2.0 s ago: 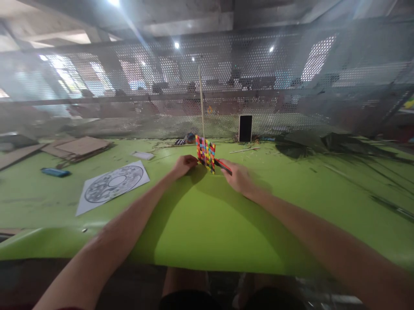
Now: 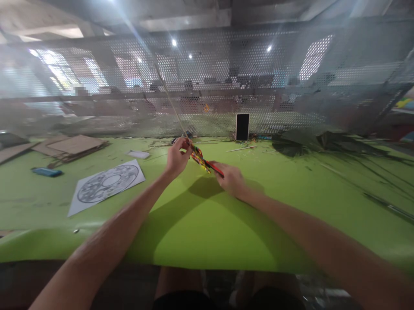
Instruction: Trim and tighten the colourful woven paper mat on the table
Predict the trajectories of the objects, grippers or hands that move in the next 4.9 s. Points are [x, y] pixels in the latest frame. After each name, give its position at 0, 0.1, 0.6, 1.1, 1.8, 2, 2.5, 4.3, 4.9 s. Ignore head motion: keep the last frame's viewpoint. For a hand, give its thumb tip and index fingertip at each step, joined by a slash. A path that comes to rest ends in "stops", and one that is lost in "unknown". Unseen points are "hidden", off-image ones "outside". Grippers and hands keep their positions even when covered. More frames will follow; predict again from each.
colourful woven paper mat: [200, 159] [199, 158] [212, 142] [213, 142] [212, 144] [211, 145] [208, 144] [188, 131] [221, 142]
thin wooden stick: [178, 116] [171, 120] [181, 153] [190, 166] [183, 163] [182, 163] [179, 163] [167, 152] [194, 157]
orange-handled scissors: [215, 169] [215, 166] [229, 153] [230, 153] [225, 160] [224, 161] [222, 161] [223, 158] [228, 167]
left hand: [192, 148]/[191, 145] [191, 147]/[190, 144] [197, 147]/[202, 146] [203, 156]/[199, 163] [195, 155]/[192, 160] [194, 155]/[192, 161] [192, 154]/[190, 161] [182, 147]/[180, 153] [200, 155]/[199, 160]
right hand: [216, 172]/[209, 162] [218, 169]/[211, 160] [234, 161]/[232, 153] [233, 158]/[234, 155] [224, 164]/[229, 163] [223, 165]/[228, 164] [223, 166]/[227, 167] [230, 166]/[232, 165] [225, 155]/[227, 154]

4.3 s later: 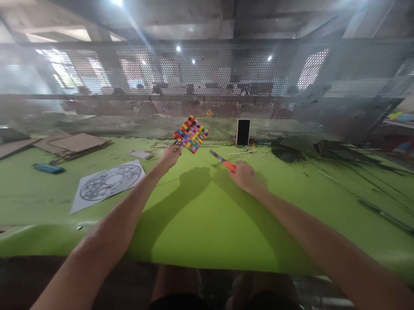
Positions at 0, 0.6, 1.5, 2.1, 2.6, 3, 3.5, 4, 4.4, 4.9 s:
colourful woven paper mat: [191, 134] [222, 146] [233, 146] [233, 151] [232, 150] [235, 150] [225, 157] stops
thin wooden stick: [169, 153] [195, 159] [205, 164] [206, 165] [206, 165] [207, 165] [202, 165] stops
orange-handled scissors: [224, 162] [228, 170] [217, 177] stops
left hand: [184, 150]/[182, 155] [202, 158]/[200, 162] [211, 163]/[210, 168] [213, 165]/[208, 172] [215, 165]/[210, 172] [215, 166]/[210, 172] [206, 166]/[200, 172] [207, 167]/[202, 172] stops
right hand: [230, 170]/[232, 169] [226, 159]/[228, 158] [233, 150]/[238, 145] [231, 153]/[233, 150] [231, 152]/[234, 149] [235, 150]/[238, 147] [241, 152]/[241, 152] [239, 156]/[238, 154] [239, 155]/[239, 153] [237, 158]/[238, 155]

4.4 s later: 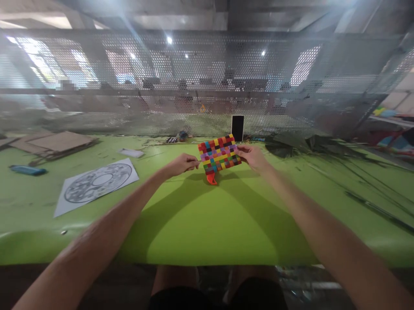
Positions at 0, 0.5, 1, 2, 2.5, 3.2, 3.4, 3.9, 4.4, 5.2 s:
colourful woven paper mat: [220, 153] [219, 156] [223, 155] [230, 154] [228, 153] [233, 151] [235, 150] [236, 147] [227, 151] [227, 153]
thin wooden stick: [197, 162] [197, 163] [200, 163] [202, 163] [202, 161] [204, 160] [204, 160] [207, 160] stops
right hand: [233, 151]/[233, 149] [232, 154]/[232, 151] [235, 154]/[237, 151] [240, 152]/[239, 149] [240, 150]/[236, 146] [244, 148]/[243, 145] [246, 148]/[245, 144] [246, 147]/[244, 141] [238, 150]/[234, 145] [240, 152]/[236, 146]

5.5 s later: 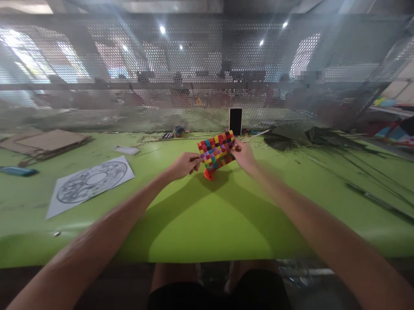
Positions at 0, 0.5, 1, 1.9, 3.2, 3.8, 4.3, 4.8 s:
colourful woven paper mat: [217, 152] [205, 151] [202, 148] [196, 147] [202, 150] [205, 153] [196, 151] [197, 153]
thin wooden stick: [208, 155] [217, 151] [225, 147] [238, 145] [237, 170] [241, 165] [248, 145] [248, 148]
left hand: [205, 161]/[200, 168] [201, 151]/[197, 148] [196, 148]/[193, 145] [189, 146]/[186, 141] [193, 149]/[187, 145] [202, 155]/[201, 152] [197, 153]/[193, 151] [197, 154]/[194, 151]
right hand: [230, 150]/[226, 143] [224, 149]/[226, 151] [230, 148]/[230, 150] [240, 145]/[239, 147] [222, 151]/[221, 150] [226, 149]/[223, 144] [236, 147]/[235, 150] [236, 150]/[237, 150]

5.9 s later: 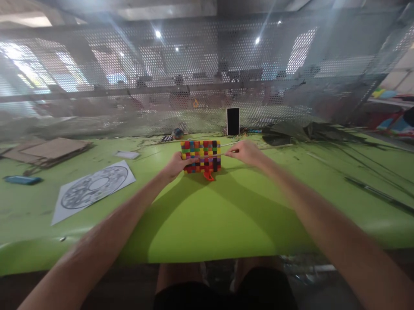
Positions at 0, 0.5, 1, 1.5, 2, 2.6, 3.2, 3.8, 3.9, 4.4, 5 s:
left hand: [200, 158]/[198, 155] [204, 157]/[202, 154] [211, 159]/[208, 155] [212, 160]/[209, 156] [209, 160]/[205, 157] [210, 159]/[205, 157] [211, 161]/[206, 158] [203, 153]/[197, 150] [201, 151]/[194, 148] [201, 152]/[195, 148] [210, 159]/[206, 157]
right hand: [225, 154]/[226, 155] [218, 156]/[220, 148] [214, 156]/[220, 142] [212, 158]/[222, 135] [214, 158]/[221, 137] [213, 157]/[220, 139] [211, 159]/[219, 143] [219, 151]/[223, 140] [223, 148]/[226, 149] [222, 149]/[226, 154] [211, 154]/[224, 129]

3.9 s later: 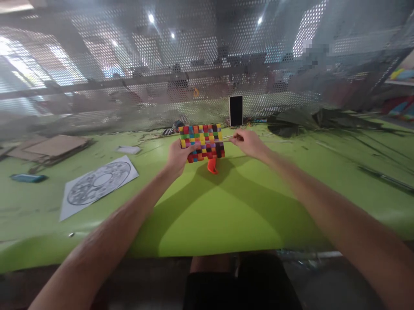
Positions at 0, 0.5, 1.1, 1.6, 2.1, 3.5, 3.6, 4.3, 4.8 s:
colourful woven paper mat: [202, 143] [205, 143] [212, 146] [213, 148] [213, 152] [218, 142] stops
thin wooden stick: [246, 138] [247, 138] [253, 139] [259, 138] [256, 142] [267, 136] [267, 136] [267, 135] [264, 137]
left hand: [204, 143]/[197, 140] [204, 145]/[197, 141] [214, 151]/[209, 149] [216, 156]/[210, 154] [219, 159]/[212, 157] [210, 150]/[209, 150] [211, 148]/[209, 149] [211, 153]/[213, 154] [209, 147]/[210, 146]
right hand: [227, 139]/[230, 140] [226, 141]/[231, 145] [215, 146]/[228, 119] [216, 150]/[224, 123] [213, 155]/[220, 128] [242, 129]/[242, 120] [243, 128]/[242, 120] [242, 129]/[239, 120] [233, 132]/[237, 122]

